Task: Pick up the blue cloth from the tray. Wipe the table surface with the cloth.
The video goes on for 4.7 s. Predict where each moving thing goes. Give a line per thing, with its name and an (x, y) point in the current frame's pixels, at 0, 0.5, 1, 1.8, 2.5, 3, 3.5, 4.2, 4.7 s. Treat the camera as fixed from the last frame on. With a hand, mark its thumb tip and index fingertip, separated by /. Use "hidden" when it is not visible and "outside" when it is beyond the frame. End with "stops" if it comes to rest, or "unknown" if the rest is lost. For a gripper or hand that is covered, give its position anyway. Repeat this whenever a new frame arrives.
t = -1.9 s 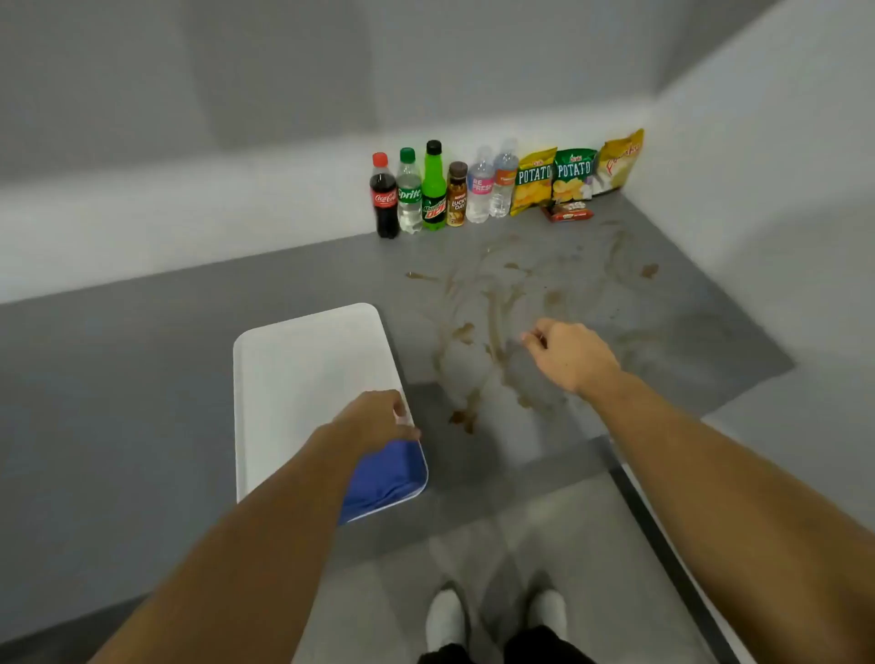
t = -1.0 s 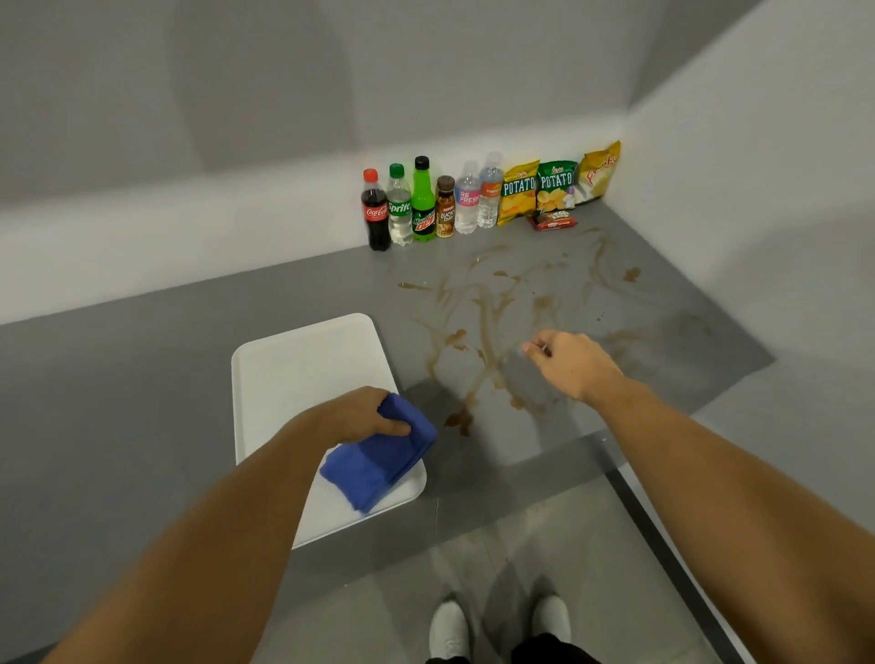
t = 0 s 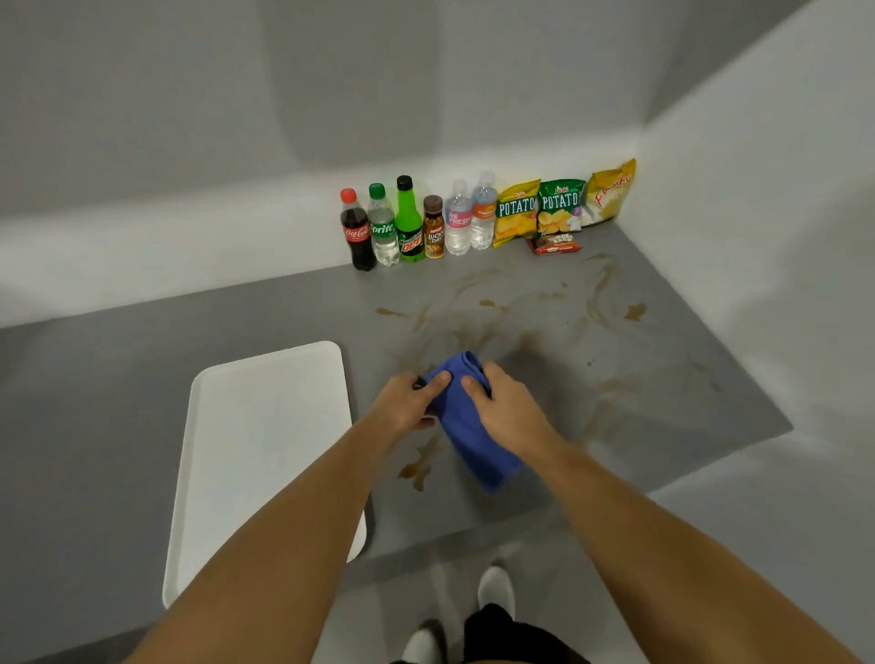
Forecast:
blue folded cloth: (473, 419) (436, 441) (415, 460) (410, 434) (469, 406) (464, 458) (509, 404) (517, 445) (532, 382)
left hand: (447, 371)/(440, 392) (381, 364)/(386, 392) (373, 362)/(373, 390) (367, 351)/(366, 379) (384, 371)/(378, 398) (418, 396)/(412, 405) (449, 406)/(447, 381) (462, 413)/(454, 378) (462, 413)/(456, 377)
right hand: (465, 377)/(475, 392) (429, 399)/(428, 407) (418, 428)/(439, 420) (382, 439)/(389, 407) (450, 398)/(463, 371) (442, 453)/(462, 421) (489, 395)/(503, 368) (496, 436)/(520, 411) (513, 375)/(527, 351)

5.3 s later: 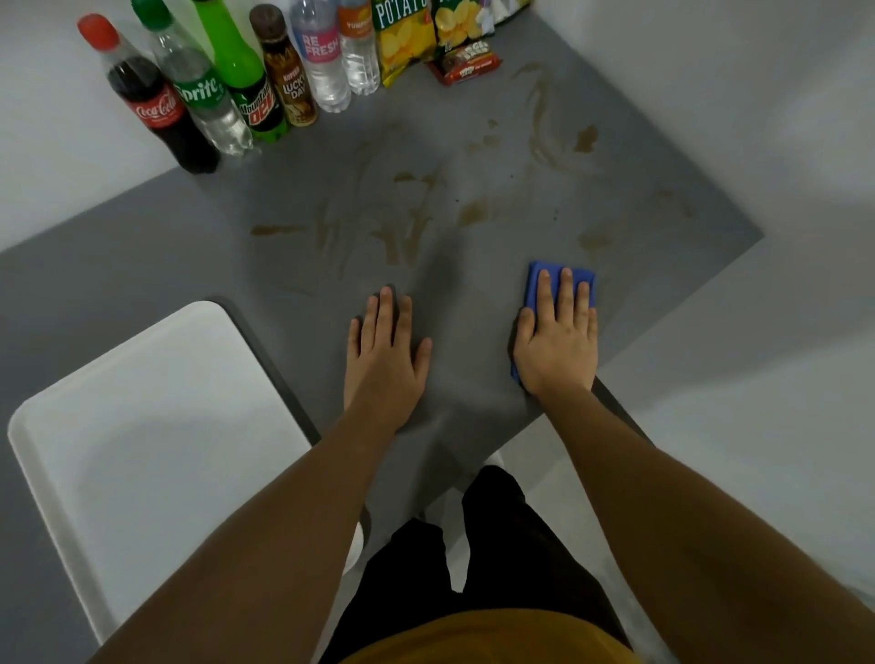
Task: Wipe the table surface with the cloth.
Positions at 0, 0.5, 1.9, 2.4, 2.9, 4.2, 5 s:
blue folded cloth: (555, 326) (534, 289) (582, 251) (662, 213) (630, 277) (579, 271) (543, 302)
left hand: (423, 340)/(400, 298) (484, 292)/(463, 259) (490, 289)/(467, 251) (490, 288)/(469, 248) (491, 288)/(469, 249) (491, 289)/(468, 253) (569, 289)/(522, 255)
right hand: (529, 309)/(554, 273) (505, 278)/(517, 239) (554, 239)/(564, 203) (640, 199)/(656, 170) (602, 265)/(622, 233) (549, 260)/(563, 223) (566, 243)/(557, 222)

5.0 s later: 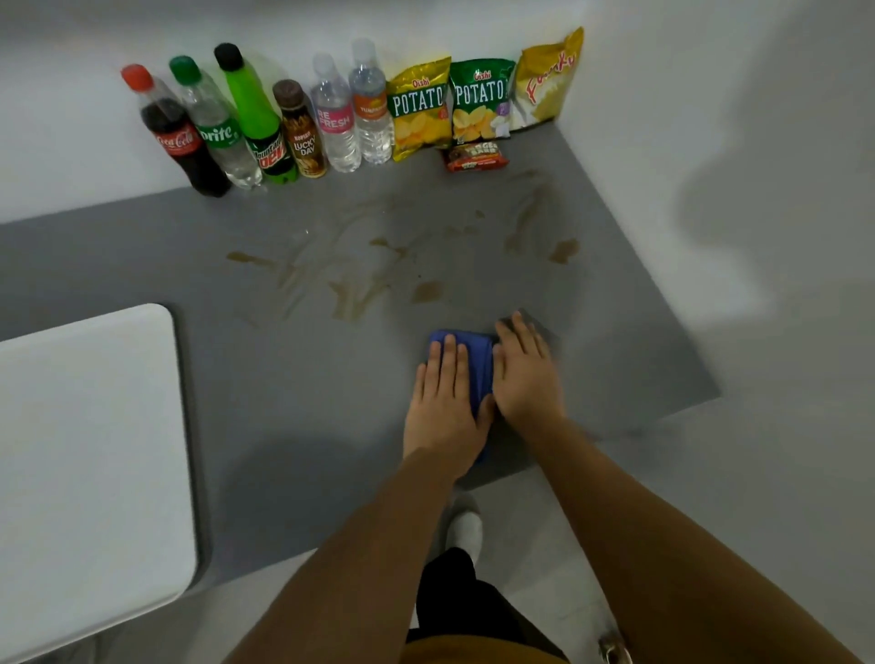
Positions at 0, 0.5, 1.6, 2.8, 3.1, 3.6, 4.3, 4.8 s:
blue folded cloth: (461, 396) (343, 404) (349, 361) (301, 272) (336, 321) (267, 309) (364, 258) (377, 328)
left hand: (489, 391)/(456, 344) (368, 399)/(329, 360) (373, 358)/(354, 317) (321, 263)/(302, 230) (357, 316)/(340, 278) (287, 302)/(266, 266) (384, 251)/(369, 216) (398, 329)/(385, 287)
right hand: (502, 345)/(505, 322) (462, 341)/(478, 309) stops

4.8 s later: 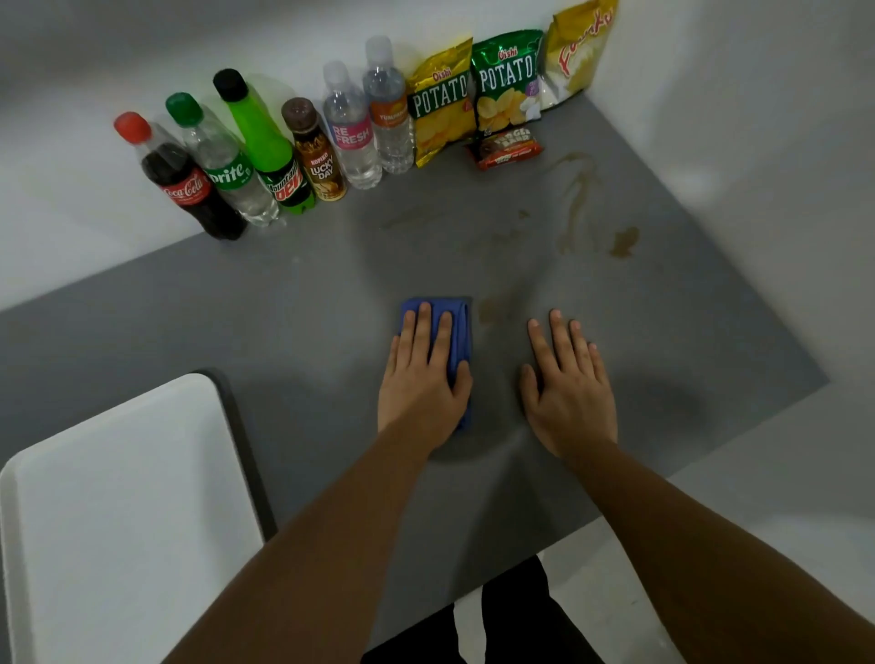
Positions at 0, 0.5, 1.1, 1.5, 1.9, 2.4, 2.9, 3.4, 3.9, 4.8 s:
blue folded cloth: (435, 363) (408, 331) (461, 315) (462, 328) (464, 326) (412, 264) (451, 229) (506, 288) (463, 260) (563, 310)
left hand: (460, 363)/(437, 316) (432, 326)/(407, 283) (489, 310)/(464, 267) (421, 318)/(406, 285) (374, 302)/(343, 272) stops
right hand: (529, 365)/(543, 322) (530, 365)/(544, 321) (530, 366)/(543, 323) (529, 364)/(540, 322) (430, 319)/(448, 279) (381, 276)/(372, 242) (420, 228)/(422, 196) (474, 283)/(489, 246) (431, 260)/(435, 225) (532, 299)/(552, 264)

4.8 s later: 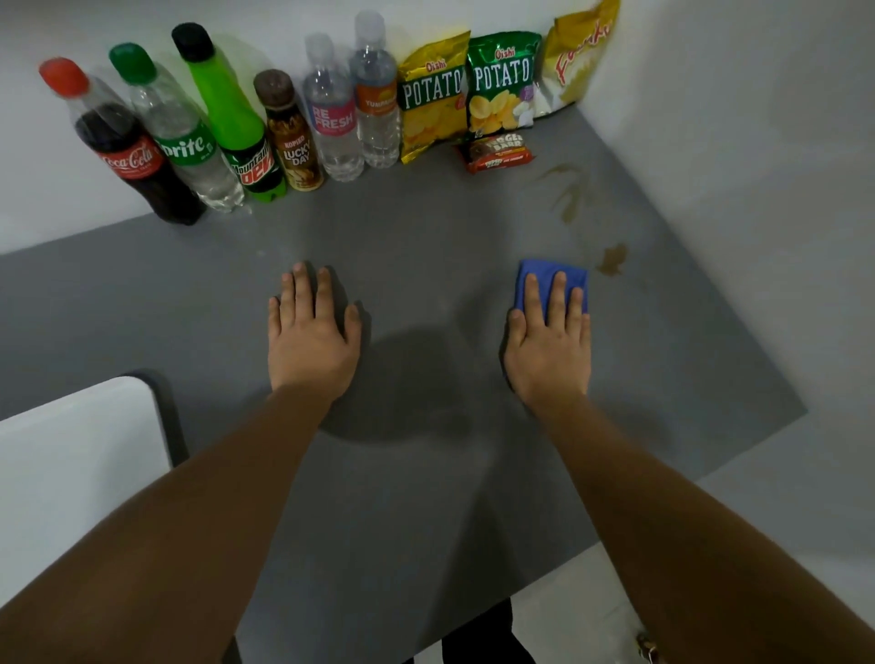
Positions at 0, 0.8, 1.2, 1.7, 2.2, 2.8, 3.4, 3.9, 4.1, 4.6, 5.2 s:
blue folded cloth: (550, 326) (552, 239) (612, 242) (587, 301) (539, 222) (592, 198) (626, 311) (553, 297) (565, 260) (656, 304) (599, 426)
left hand: (348, 306)/(317, 269) (452, 272)/(429, 236) (452, 270)/(430, 233) (452, 270)/(430, 232) (453, 269)/(428, 233) (452, 271)/(431, 231) (453, 271)/(430, 233) (451, 273)/(429, 234) (450, 273)/(429, 235) (454, 273)/(432, 237) (405, 319)/(386, 331)
right hand: (519, 312)/(540, 276) (526, 223)/(535, 192) (592, 220)/(608, 193) (561, 283)/(582, 250) (516, 207)/(528, 176) (577, 178)/(599, 156) (603, 290)/(630, 263) (527, 279)/(545, 246) (540, 246)/(554, 215) (633, 287)/(655, 257) (570, 414)/(593, 371)

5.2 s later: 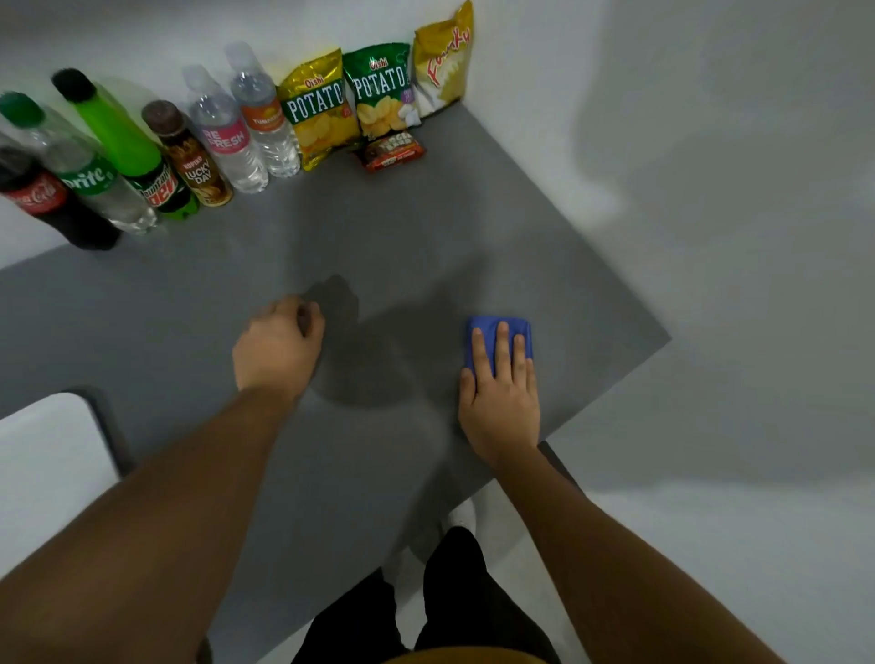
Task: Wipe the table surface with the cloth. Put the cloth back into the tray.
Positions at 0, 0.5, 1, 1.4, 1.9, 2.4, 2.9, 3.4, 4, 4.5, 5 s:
blue folded cloth: (499, 376) (384, 371) (410, 338) (428, 411) (346, 476) (331, 437) (335, 438) (278, 457) (241, 557) outside outside
left hand: (311, 305)/(299, 319) (272, 354)/(266, 378) (259, 370)/(254, 401) (250, 390)/(235, 435) (243, 398)/(234, 436) (233, 398)/(227, 436) (203, 422)/(192, 468) (255, 459)/(269, 416) (194, 560)/(195, 575) outside outside
right hand: (469, 368)/(486, 330) (349, 390)/(340, 348) (381, 339)/(388, 300) (396, 408)/(408, 362) (306, 482)/(316, 429) (285, 422)/(309, 378) (306, 386)/(328, 368) (270, 414)/(287, 420) (287, 479)/(298, 478) (164, 630)/(187, 620) (155, 649)/(182, 645)

